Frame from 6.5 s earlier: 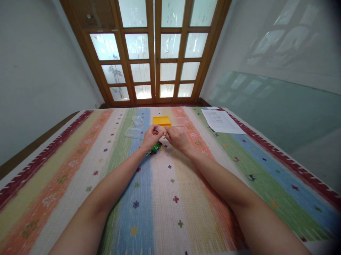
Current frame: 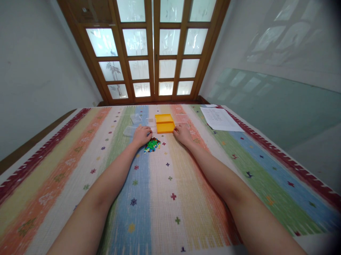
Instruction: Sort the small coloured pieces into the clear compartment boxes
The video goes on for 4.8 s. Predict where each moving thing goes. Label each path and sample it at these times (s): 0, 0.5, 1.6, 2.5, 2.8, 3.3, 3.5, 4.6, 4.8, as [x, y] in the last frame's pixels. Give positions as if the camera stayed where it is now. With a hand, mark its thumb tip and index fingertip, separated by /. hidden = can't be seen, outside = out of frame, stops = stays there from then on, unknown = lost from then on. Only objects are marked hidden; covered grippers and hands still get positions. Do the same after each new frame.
clear rectangular hinged box: [130, 131] [130, 131] [148, 133] [163, 139] [160, 137] [136, 126] [136, 125] [138, 125] [139, 125]
left hand: [151, 134]/[152, 134] [151, 133]/[153, 133] [148, 138]/[146, 129] [154, 143]/[159, 136] unknown
right hand: [175, 131]/[174, 131] [175, 131]/[174, 131] [157, 136]/[155, 133] [169, 122]/[166, 124] [167, 124]/[164, 121] [170, 123]/[168, 121] [170, 126]/[168, 125] [168, 130]/[167, 133] [168, 131]/[167, 134]

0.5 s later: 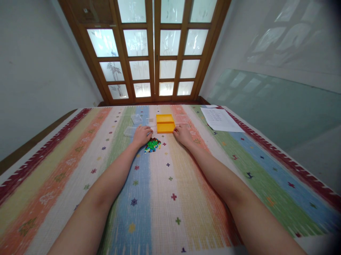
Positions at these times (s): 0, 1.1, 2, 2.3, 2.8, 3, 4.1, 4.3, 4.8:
clear rectangular hinged box: [131, 132] [149, 134] [163, 139] [161, 137] [136, 126] [137, 125] [139, 125] stops
clear square hinged box: [136, 119] [136, 119] [136, 119] [136, 119] [136, 119] [136, 119] [136, 119] [136, 119] [129, 118]
left hand: [151, 133]/[153, 133] [149, 138]/[147, 129] [154, 144]/[159, 136] unknown
right hand: [175, 131]/[174, 132] [158, 136]/[155, 133] [170, 122]/[167, 124] [167, 124]/[165, 122] [171, 123]/[169, 121] [171, 126]/[169, 126] [169, 130]/[167, 134] stops

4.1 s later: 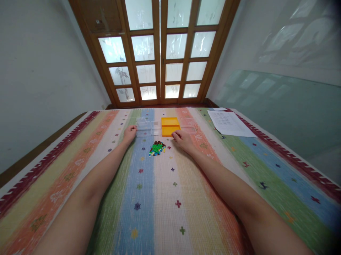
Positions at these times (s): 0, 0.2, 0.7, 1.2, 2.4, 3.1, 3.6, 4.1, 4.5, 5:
clear square hinged box: [141, 121] [141, 121] [134, 121] [121, 129] [151, 145] [159, 152] [128, 132] [129, 129] stops
left hand: [135, 131]/[137, 131] [133, 130]/[136, 125] [128, 130]/[133, 124] [125, 132]/[120, 128] [156, 148]/[154, 139] [153, 153]/[157, 140] [125, 133]/[124, 124] [126, 135]/[126, 128] [125, 131]/[126, 127] [136, 132]/[138, 127]
right hand: [174, 134]/[172, 137] [173, 135]/[172, 138] [173, 135]/[172, 139] [171, 136]/[170, 139] [159, 148]/[155, 144] [167, 133]/[165, 138] [168, 134]/[165, 138] [167, 136]/[165, 141] [167, 137]/[165, 142] [166, 138]/[165, 144]

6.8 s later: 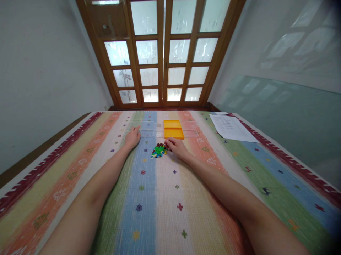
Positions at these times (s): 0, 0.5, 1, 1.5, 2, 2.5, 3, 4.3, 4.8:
left hand: [139, 133]/[140, 126] [140, 133]/[141, 127] [140, 134]/[142, 129] [140, 134]/[143, 130] [140, 134]/[143, 130] [140, 134]/[143, 130] [143, 137]/[143, 131] [143, 136]/[142, 137] [143, 136]/[142, 137]
right hand: [166, 141]/[167, 147] [151, 134]/[150, 132] [144, 136]/[147, 133] [144, 137]/[147, 133] [148, 136]/[150, 135] [158, 136]/[159, 137] [166, 136]/[164, 133] [184, 139]/[182, 138] [183, 136]/[181, 137]

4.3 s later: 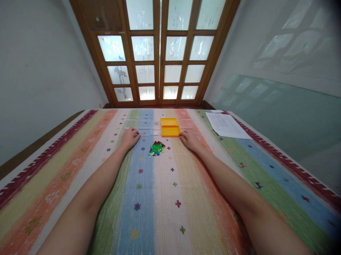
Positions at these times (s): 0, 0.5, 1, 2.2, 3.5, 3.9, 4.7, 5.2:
left hand: [139, 135]/[139, 135] [139, 135]/[138, 135] [139, 134]/[138, 135] [137, 135]/[138, 129] [139, 135]/[139, 135] [138, 135]/[138, 133] [135, 135]/[138, 131] [147, 138]/[148, 134]

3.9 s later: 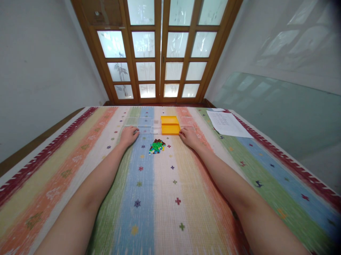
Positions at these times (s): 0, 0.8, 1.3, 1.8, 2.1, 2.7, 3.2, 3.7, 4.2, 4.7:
pile of small coloured pieces: [157, 147] [157, 147] [157, 147] [161, 146] [164, 143] [161, 144] [162, 143] [159, 143] stops
left hand: [138, 132]/[139, 131] [135, 132]/[138, 129] [148, 136]/[149, 132] [168, 149]/[167, 141] [166, 145]/[171, 144] [155, 146]/[161, 140] [157, 149]/[162, 142] [151, 142]/[155, 141] [148, 140]/[150, 140] [147, 143]/[152, 141]
right hand: [181, 134]/[180, 134] [184, 133]/[181, 131] [184, 132]/[180, 129] [175, 132]/[172, 133] [174, 133]/[172, 134] [167, 142]/[165, 140] [166, 144]/[163, 141] [172, 141]/[168, 141] stops

